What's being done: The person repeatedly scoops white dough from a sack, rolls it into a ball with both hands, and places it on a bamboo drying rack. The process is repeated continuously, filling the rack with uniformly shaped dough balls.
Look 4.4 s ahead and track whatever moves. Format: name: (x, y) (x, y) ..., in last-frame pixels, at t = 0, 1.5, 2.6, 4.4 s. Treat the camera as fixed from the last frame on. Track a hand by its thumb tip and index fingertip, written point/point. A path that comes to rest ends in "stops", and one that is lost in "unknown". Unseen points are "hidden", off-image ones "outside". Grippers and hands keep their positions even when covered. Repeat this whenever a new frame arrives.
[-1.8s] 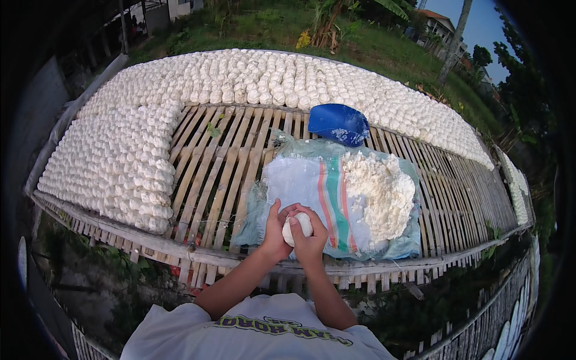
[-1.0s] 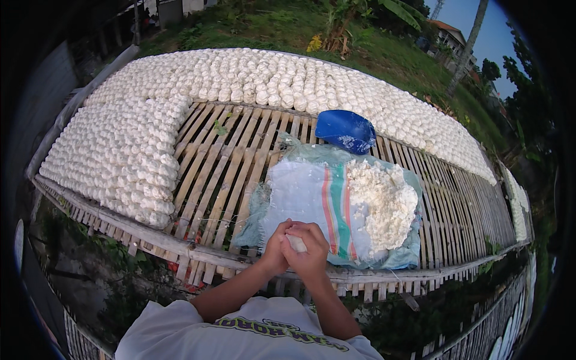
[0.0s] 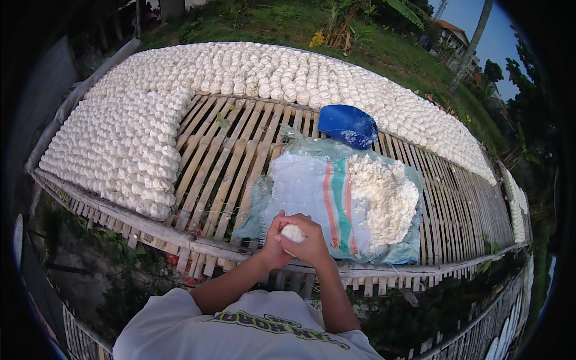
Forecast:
white dough ball: (292, 235) (203, 178) (177, 145) (177, 145)
left hand: (278, 213)/(303, 216) (166, 213)/(161, 205) (166, 215)/(162, 215) (237, 236)/(232, 234)
right hand: (281, 234)/(286, 218) (210, 162)/(208, 169) (235, 167)/(233, 163) (346, 205)/(353, 199)

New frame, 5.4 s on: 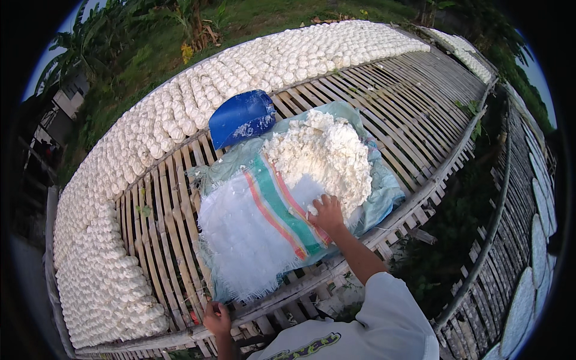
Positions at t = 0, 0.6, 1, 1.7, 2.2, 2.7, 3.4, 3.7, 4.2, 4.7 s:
white dough ball: (317, 207) (304, 210) (320, 205) (246, 273) (246, 282) (244, 288) (249, 280) (247, 279) (252, 281) (250, 284)
left hand: (220, 303)/(219, 305) (222, 304)/(221, 304) (223, 302)/(220, 303) (225, 260)/(246, 252) (228, 273)/(240, 267) (227, 279)/(239, 274) (233, 271)/(246, 266) (232, 269)/(245, 265) (236, 271)/(250, 267) (235, 274)/(248, 270)
right hand: (309, 215)/(315, 202) (299, 208)/(304, 199) (314, 198)/(313, 195) (237, 261)/(229, 248) (280, 209)/(276, 202) (294, 216)/(291, 211) (287, 184)/(290, 172) (296, 183)/(298, 170) (297, 194)/(299, 177) (301, 177)/(302, 174)

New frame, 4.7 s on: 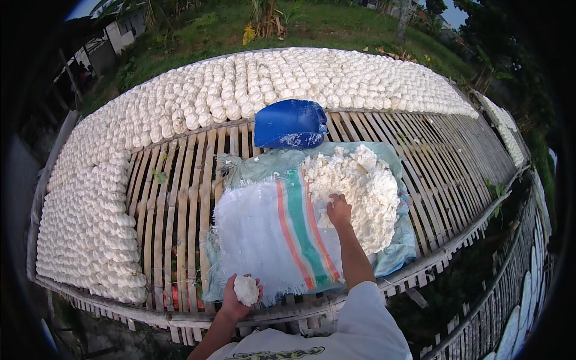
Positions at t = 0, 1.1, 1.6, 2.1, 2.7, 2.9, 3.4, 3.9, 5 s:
white dough ball: (246, 290) (277, 270) (276, 259) (269, 258) (242, 276) (238, 280) (233, 284) (195, 288) (154, 300)
small white dough lump: (332, 202) (300, 250) hidden hidden hidden hidden hidden hidden hidden
left hand: (233, 275)/(248, 276) (264, 251)/(282, 252) (263, 235)/(285, 233) (251, 231)/(274, 229) (228, 251)/(259, 245) (221, 252)/(253, 247) (218, 264)/(240, 257) (196, 268)/(211, 265) (155, 280)/(166, 276)
right hand: (328, 204)/(330, 201) (296, 246)/(295, 239) (266, 249)/(270, 236) (266, 238)/(265, 231) (240, 272)/(241, 252) (234, 275)/(238, 254) (228, 278)/(232, 262) (190, 288)/(187, 272) (150, 298)/(147, 286)

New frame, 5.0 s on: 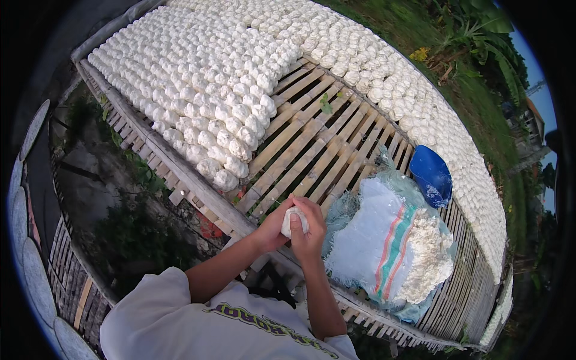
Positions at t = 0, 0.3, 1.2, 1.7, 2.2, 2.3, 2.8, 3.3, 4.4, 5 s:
white dough ball: (294, 222) (278, 208) (297, 142) (271, 93) (276, 97) stops
white dough ball: hidden hidden hidden hidden hidden hidden hidden hidden (386, 280) (406, 265)
left hand: (286, 195)/(306, 204) (271, 186)/(290, 196) (258, 201)/(252, 179) (257, 214)/(252, 197) (250, 207)/(249, 197) (258, 209)/(258, 200) (333, 298)/(342, 292) (330, 305)/(342, 294) stops
right hand: (289, 216)/(295, 202) (274, 203)/(290, 189) (306, 132)/(301, 135) (279, 91)/(286, 88) (307, 109)/(305, 107) (314, 150)/(304, 147) (410, 283)/(418, 289) (396, 276)/(408, 278) (388, 278)/(395, 275) (422, 260)/(422, 259)

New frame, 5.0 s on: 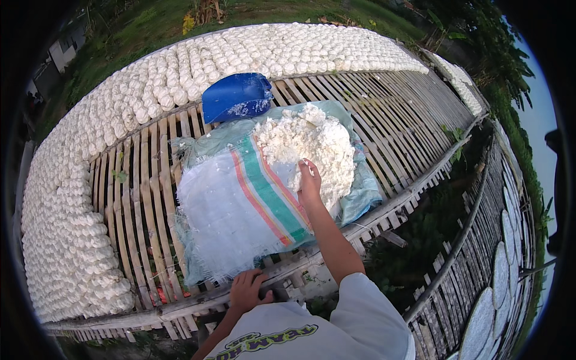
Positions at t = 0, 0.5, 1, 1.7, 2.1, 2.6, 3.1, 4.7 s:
white dough ball: (301, 178) (265, 207) (265, 207) (259, 212) (265, 204) (227, 228) (227, 247) (153, 295)
left hand: (270, 291)/(264, 277) (270, 290)/(265, 277) (271, 289)/(265, 277) (273, 289)/(267, 276) (236, 232)/(245, 229) (215, 215)/(230, 204) (212, 230)/(231, 223) (131, 279)/(147, 275)
right hand: (299, 163)/(302, 160) (308, 203)/(307, 189) (321, 203)/(320, 202) (255, 218)/(252, 207) (269, 188)/(260, 189) (220, 234)/(219, 215) (215, 254)/(212, 234) (138, 298)/(134, 281)

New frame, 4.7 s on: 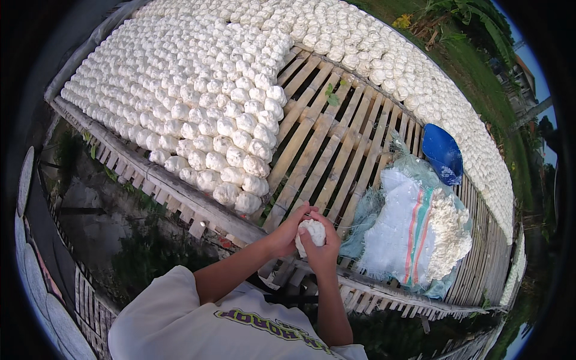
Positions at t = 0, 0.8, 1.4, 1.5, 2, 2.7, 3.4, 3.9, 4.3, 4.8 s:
white dough ball: (311, 237) (299, 221) (307, 213) (311, 213) (300, 212) (315, 165) (279, 91) hidden hidden hidden
left hand: (303, 204)/(321, 215) (293, 192)/(316, 208) (301, 190)/(321, 202) (302, 189)/(322, 200) (293, 190)/(318, 200) (228, 198)/(221, 180) (228, 217)/(228, 216) (239, 204)/(237, 194) (360, 282)/(368, 275) (360, 284)/(366, 273)
right hand: (303, 231)/(314, 213) (293, 216)/(302, 199) (302, 212)/(319, 197) (302, 210)/(315, 195) (277, 216)/(289, 193) (322, 149)/(320, 148) (289, 82)/(282, 83) (347, 163)/(337, 160) (433, 258)/(432, 254) (435, 246)/(444, 248)

